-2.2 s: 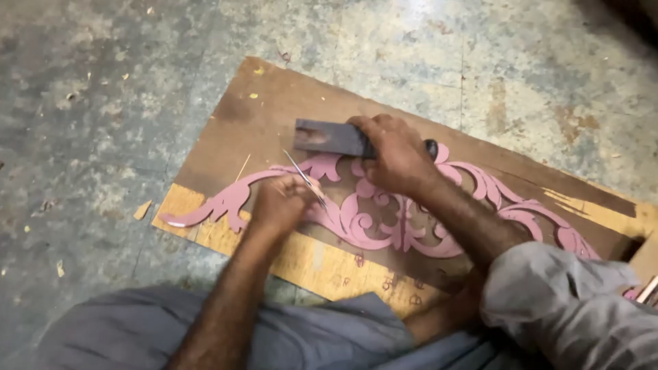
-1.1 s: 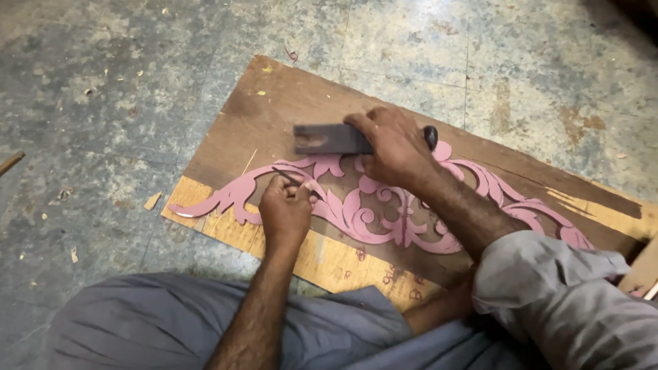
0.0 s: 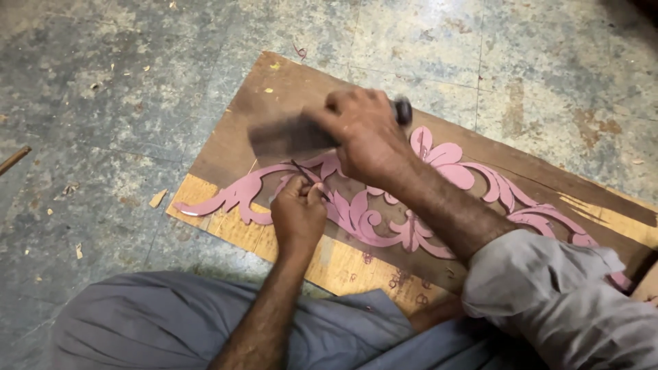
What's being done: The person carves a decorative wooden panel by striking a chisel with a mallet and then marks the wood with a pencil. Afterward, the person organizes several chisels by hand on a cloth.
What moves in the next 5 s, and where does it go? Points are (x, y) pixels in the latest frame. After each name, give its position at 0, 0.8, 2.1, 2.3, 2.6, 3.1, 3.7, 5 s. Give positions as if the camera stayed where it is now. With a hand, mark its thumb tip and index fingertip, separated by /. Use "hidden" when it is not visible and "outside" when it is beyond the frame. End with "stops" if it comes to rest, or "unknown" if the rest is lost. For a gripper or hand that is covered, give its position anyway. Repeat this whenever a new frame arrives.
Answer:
dark wooden mallet: (327, 128) (350, 128) (367, 111) (356, 103) (347, 119) (346, 118) (355, 130) (373, 140)
thin metal chisel: (311, 181) (320, 185) (313, 180) (315, 179) (318, 181) (320, 182) (319, 184) (324, 182)
left hand: (318, 186)/(316, 191) (325, 191)/(323, 191) (322, 187)/(324, 186) (325, 186)/(324, 183) (324, 191)/(327, 188) (326, 191)/(329, 188) (323, 193)/(326, 191) (332, 196)/(338, 193)
right hand: (342, 136)/(307, 114) (368, 153)/(330, 116) (377, 136)/(355, 91) (360, 133)/(353, 81) (354, 145)/(339, 99) (354, 144)/(340, 96) (362, 158)/(339, 115) (367, 170)/(363, 127)

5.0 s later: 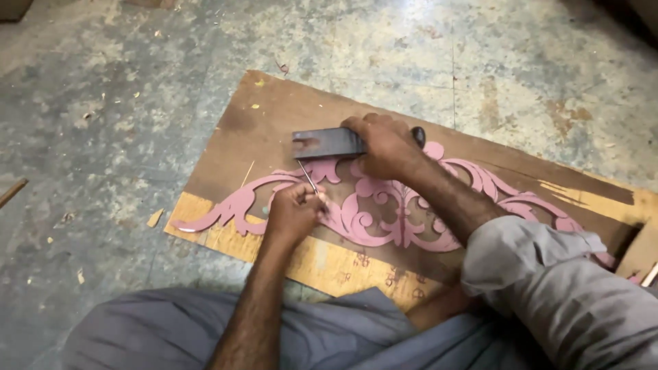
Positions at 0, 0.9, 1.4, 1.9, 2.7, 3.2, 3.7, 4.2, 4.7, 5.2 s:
dark wooden mallet: (355, 141) (410, 161) stops
thin metal chisel: (313, 185) (292, 177) (323, 174) (197, 159) (117, 146) (156, 158) (172, 163) (179, 167) (183, 166) (177, 166)
left hand: (321, 198)/(327, 194) (303, 182)/(305, 175) (322, 176)/(327, 175) (198, 153)/(213, 151) (107, 137)/(134, 141) (153, 155)/(174, 155) (171, 159)/(188, 161) (181, 164)/(198, 166) (184, 164)/(202, 166) (179, 166)/(195, 166)
right hand: (352, 169)/(345, 129) (418, 183)/(406, 142) (468, 141)/(471, 105) outside outside outside outside outside outside (509, 176)/(528, 178)

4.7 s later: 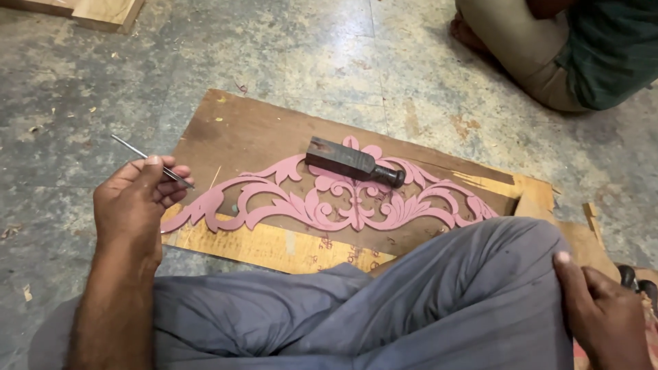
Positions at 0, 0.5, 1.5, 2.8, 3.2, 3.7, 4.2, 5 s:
dark wooden mallet: (353, 163) (353, 163) (344, 162) (329, 126) (258, 111) (242, 111) (249, 107) (278, 120)
thin metal chisel: (153, 161) (147, 161) (159, 180) (238, 170) (243, 169) (246, 172) (249, 168) (242, 172)
left hand: (155, 159)/(171, 162) (150, 160)/(165, 161) (163, 171)/(177, 178) (248, 172)/(245, 168) (251, 172)/(249, 169) (254, 173)/(252, 173) (258, 171)/(257, 170) (250, 173)/(248, 172)
right hand: (563, 265)/(567, 298) (423, 165)/(436, 166) (351, 177)/(354, 163) (332, 149)/(330, 110) (274, 131)/(239, 95) (258, 122)/(223, 95) (264, 121)/(229, 92) (289, 137)/(263, 103)

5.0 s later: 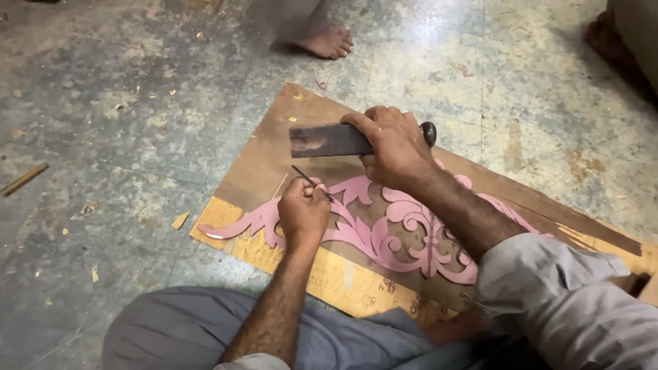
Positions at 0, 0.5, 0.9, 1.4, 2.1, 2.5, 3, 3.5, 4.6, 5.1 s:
dark wooden mallet: (360, 139) (326, 139) (322, 123) (332, 123) (345, 131) (351, 121) (369, 132) (364, 124) (381, 155) (375, 171)
thin metal chisel: (313, 184) (319, 186) (321, 186) (319, 185) (325, 186) (329, 184) (318, 178) (329, 181) (288, 159) (261, 146)
left hand: (320, 186)/(318, 184) (325, 190)/(324, 188) (325, 189)/(324, 189) (327, 188)/(326, 189) (331, 190)/(329, 190) (333, 192)/(334, 194) (327, 186)/(329, 182) (337, 191)/(336, 188) (306, 164)/(304, 161) (274, 146)/(274, 144)
right hand: (368, 158)/(347, 119) (335, 137)/(301, 125) (339, 141)/(311, 110) (346, 141)/(327, 100) (357, 138)/(324, 112) (366, 143)/(345, 108) (373, 152)/(363, 115) (375, 145)/(355, 108) (384, 179)/(381, 142) (361, 191)/(388, 174)

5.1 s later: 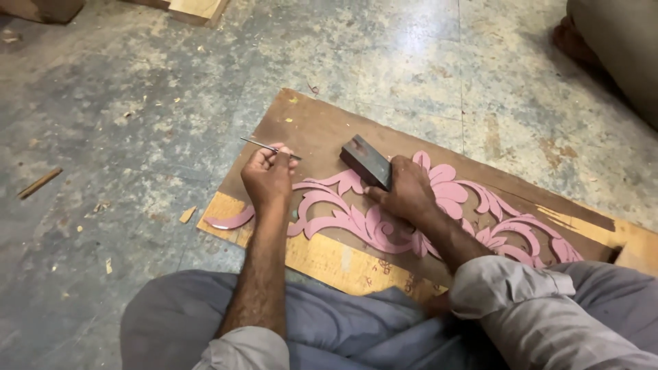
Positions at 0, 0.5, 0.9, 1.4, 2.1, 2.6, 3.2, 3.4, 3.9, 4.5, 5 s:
dark wooden mallet: (378, 172) (380, 175) (360, 153) (286, 116) (278, 123) (272, 124) (266, 134) (279, 130) (275, 119) (280, 118) (288, 138)
thin metal chisel: (271, 148) (265, 174) (277, 178) (281, 177) (282, 178) (284, 178) (281, 178) (288, 179) (287, 175) (285, 179) (291, 180)
left hand: (284, 148)/(283, 147) (273, 170)/(271, 168) (283, 177)/(278, 178) (289, 175)/(283, 175) (288, 176)/(281, 176) (285, 176)/(282, 175) (291, 176)/(290, 175) (293, 177)/(290, 176) (291, 174)/(285, 172) (292, 178)/(288, 176) (294, 178)/(292, 178)
right hand: (366, 190)/(390, 174) (367, 196)/(393, 179) (355, 178)/(366, 141) (297, 135)/(259, 99) (279, 131)/(253, 119) (269, 135)/(242, 124) (272, 146)/(243, 124) (282, 140)/(247, 123) (280, 146)/(252, 102) (289, 142)/(261, 90) (283, 144)/(243, 127)

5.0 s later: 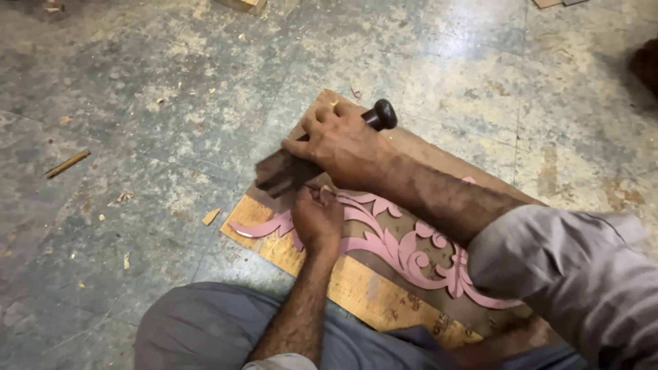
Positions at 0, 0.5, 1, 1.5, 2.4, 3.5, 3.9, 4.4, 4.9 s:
dark wooden mallet: (323, 149) (311, 138) (312, 136) (320, 133) (322, 139) (330, 137) (332, 141) (344, 141) (353, 139)
thin metal chisel: (321, 190) (320, 187) (318, 188) (323, 191) (321, 189) (327, 188) (325, 192) (333, 195) (335, 192)
left hand: (324, 188)/(322, 188) (326, 189)/(321, 186) (325, 189)/(322, 187) (334, 190)/(330, 188) (327, 190)/(322, 186) (334, 194)/(328, 189) (340, 195)/(335, 193) stops
right hand: (317, 154)/(278, 135) (314, 154)/(277, 126) (322, 152)/(289, 115) (328, 151)/(298, 116) (322, 158)/(291, 131) (335, 152)/(308, 120) (341, 150)/(312, 126) (346, 147)/(316, 128) (350, 154)/(323, 128)

